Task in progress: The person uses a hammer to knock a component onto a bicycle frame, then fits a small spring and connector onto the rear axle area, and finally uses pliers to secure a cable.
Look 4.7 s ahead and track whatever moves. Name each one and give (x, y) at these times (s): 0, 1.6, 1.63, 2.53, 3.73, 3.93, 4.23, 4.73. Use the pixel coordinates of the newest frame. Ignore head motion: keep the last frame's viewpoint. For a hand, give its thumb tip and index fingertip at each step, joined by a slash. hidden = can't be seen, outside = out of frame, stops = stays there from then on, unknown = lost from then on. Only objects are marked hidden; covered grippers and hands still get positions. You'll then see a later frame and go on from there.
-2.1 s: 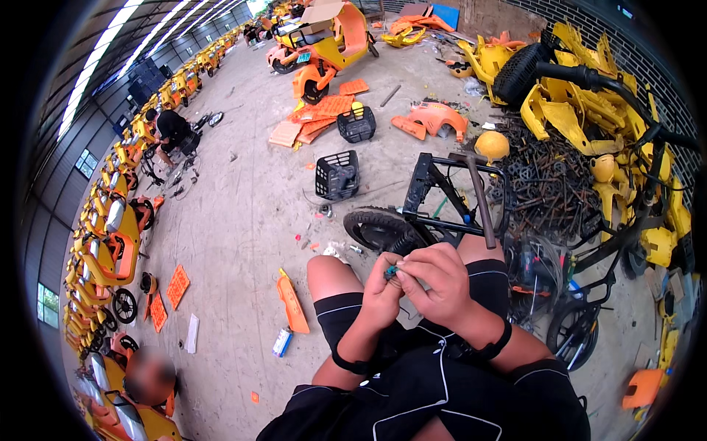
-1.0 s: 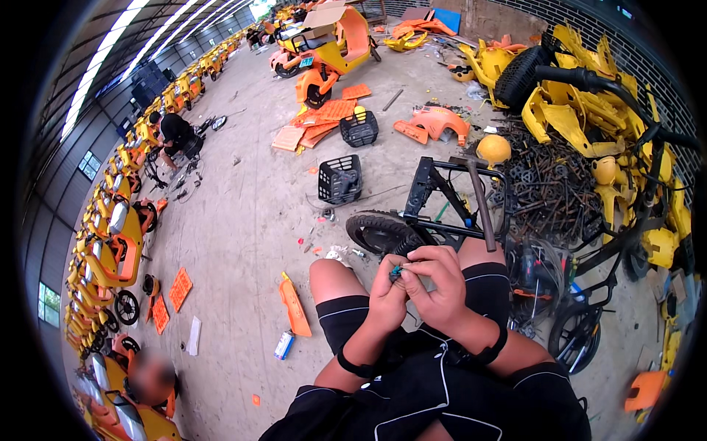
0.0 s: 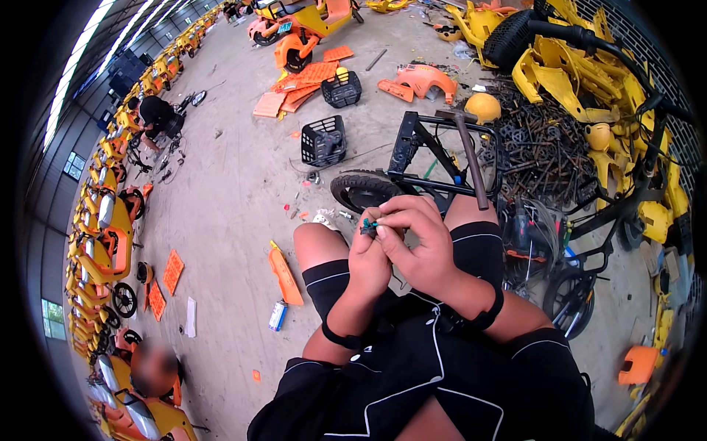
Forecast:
small teal connector with thin wires: (368, 226) (378, 233) (378, 232) (385, 230) (390, 223) (381, 233) (383, 227) (384, 227)
right hand: (385, 231)/(385, 224) (387, 226)/(388, 217) (387, 226)/(388, 219) (394, 226)/(396, 220) (396, 222)/(397, 217) (393, 226)/(395, 220) (393, 221)/(398, 217) (393, 223)/(400, 217)

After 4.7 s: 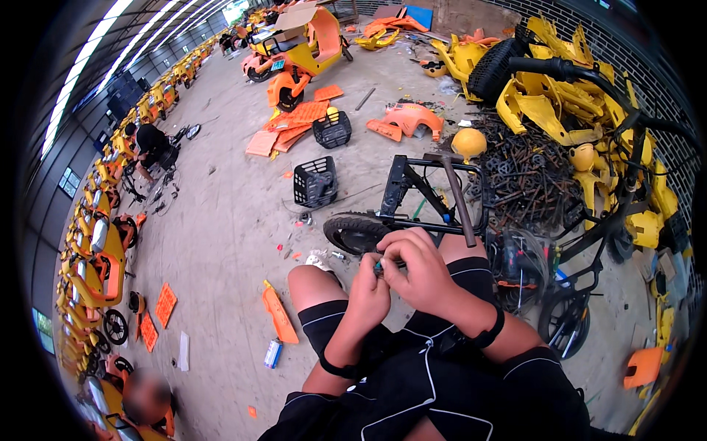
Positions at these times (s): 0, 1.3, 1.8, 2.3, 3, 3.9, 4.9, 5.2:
small teal connector with thin wires: (378, 268) (371, 268) (369, 269) (375, 269) (368, 269) (344, 276) (355, 278) (358, 276)
left hand: (387, 265)/(385, 263) (380, 270)/(377, 263) (381, 273)/(379, 259) (379, 273)/(376, 267) (375, 271)/(370, 268) (368, 268)/(369, 270) (376, 271)/(377, 274) (379, 271)/(380, 275)
right hand: (386, 264)/(392, 259) (378, 274)/(380, 265) (378, 276)/(375, 266) (379, 272)/(382, 265) (390, 251)/(390, 249) (377, 262)/(374, 261) (382, 266)/(374, 263) (384, 268)/(382, 267)

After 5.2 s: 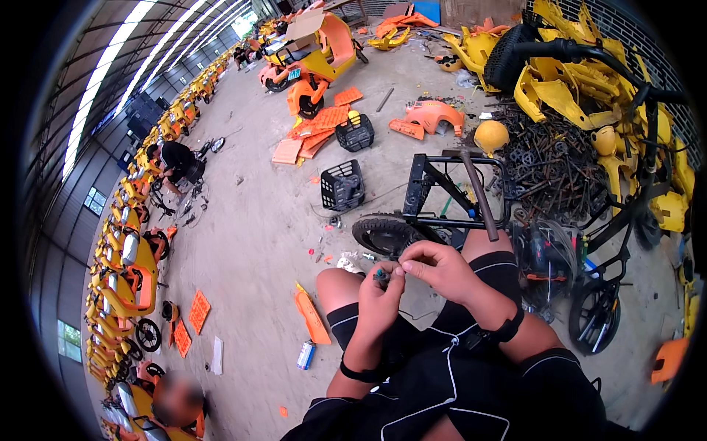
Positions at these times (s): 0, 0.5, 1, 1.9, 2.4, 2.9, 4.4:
left hand: (400, 270)/(402, 274) (409, 275)/(410, 269) (405, 275)/(407, 274) (393, 269)/(395, 259) (397, 266)/(395, 254) (397, 265)/(386, 254) (383, 264)/(378, 261)
right hand: (405, 267)/(403, 266) (412, 268)/(412, 265) (413, 268)/(409, 264) (390, 280)/(388, 268) (393, 275)/(390, 268) (398, 271)/(393, 267) (392, 268)/(388, 266)

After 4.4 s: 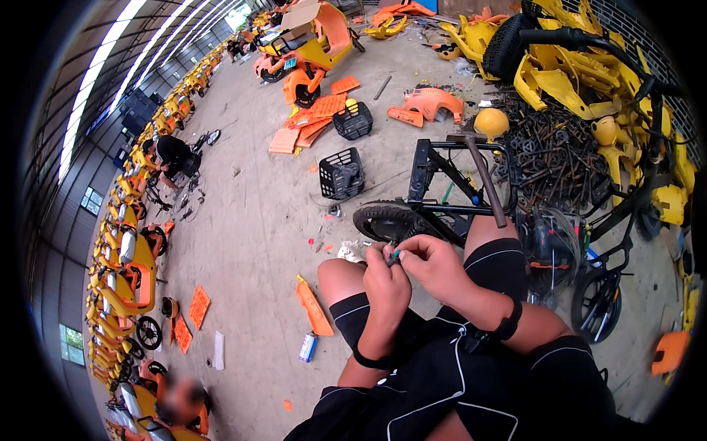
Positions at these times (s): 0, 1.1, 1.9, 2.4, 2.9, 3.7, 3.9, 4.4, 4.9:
right hand: (401, 256)/(397, 253) (400, 255)/(399, 256) (403, 261)/(399, 260) (404, 264)/(399, 264) (408, 265)/(406, 259) stops

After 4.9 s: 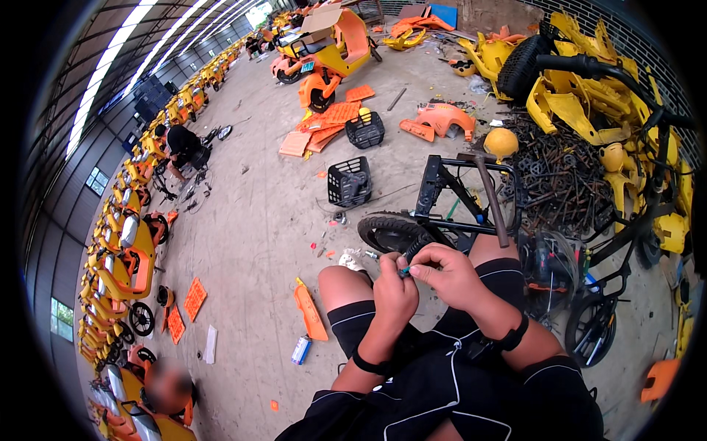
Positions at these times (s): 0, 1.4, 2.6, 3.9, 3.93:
small teal connector with thin wires: (404, 271) (406, 271) (391, 281) (380, 266) (381, 265)
left hand: (402, 265)/(399, 260) (407, 263)/(402, 260) (414, 263)/(412, 258) (400, 252)/(403, 256) (399, 251)/(403, 255)
right hand: (412, 269)/(413, 268) (416, 271)/(422, 266) (424, 259)/(426, 255) (430, 251)/(427, 244) (430, 251)/(427, 243)

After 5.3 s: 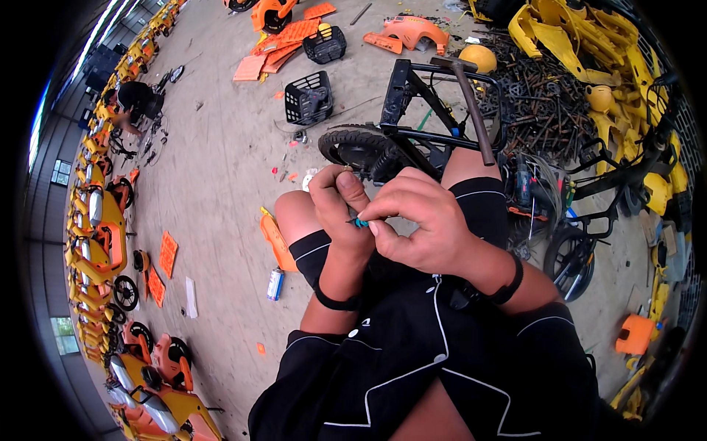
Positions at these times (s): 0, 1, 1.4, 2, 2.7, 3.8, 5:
small teal connector with thin wires: (359, 223) (358, 198) (360, 198) (351, 186) (367, 180) (396, 186) (390, 184)
left hand: (346, 173)/(340, 172) (375, 170)/(387, 177) (377, 172)/(387, 175) (381, 172)/(388, 180) (383, 168)/(384, 167) (387, 174)/(378, 169) (378, 170)/(370, 168)
right hand: (375, 223)/(371, 215) (371, 198)/(368, 191) (373, 198)/(368, 193) (379, 181)/(376, 175) (376, 180)/(373, 169) (407, 186)/(403, 186) (399, 184)/(398, 183)

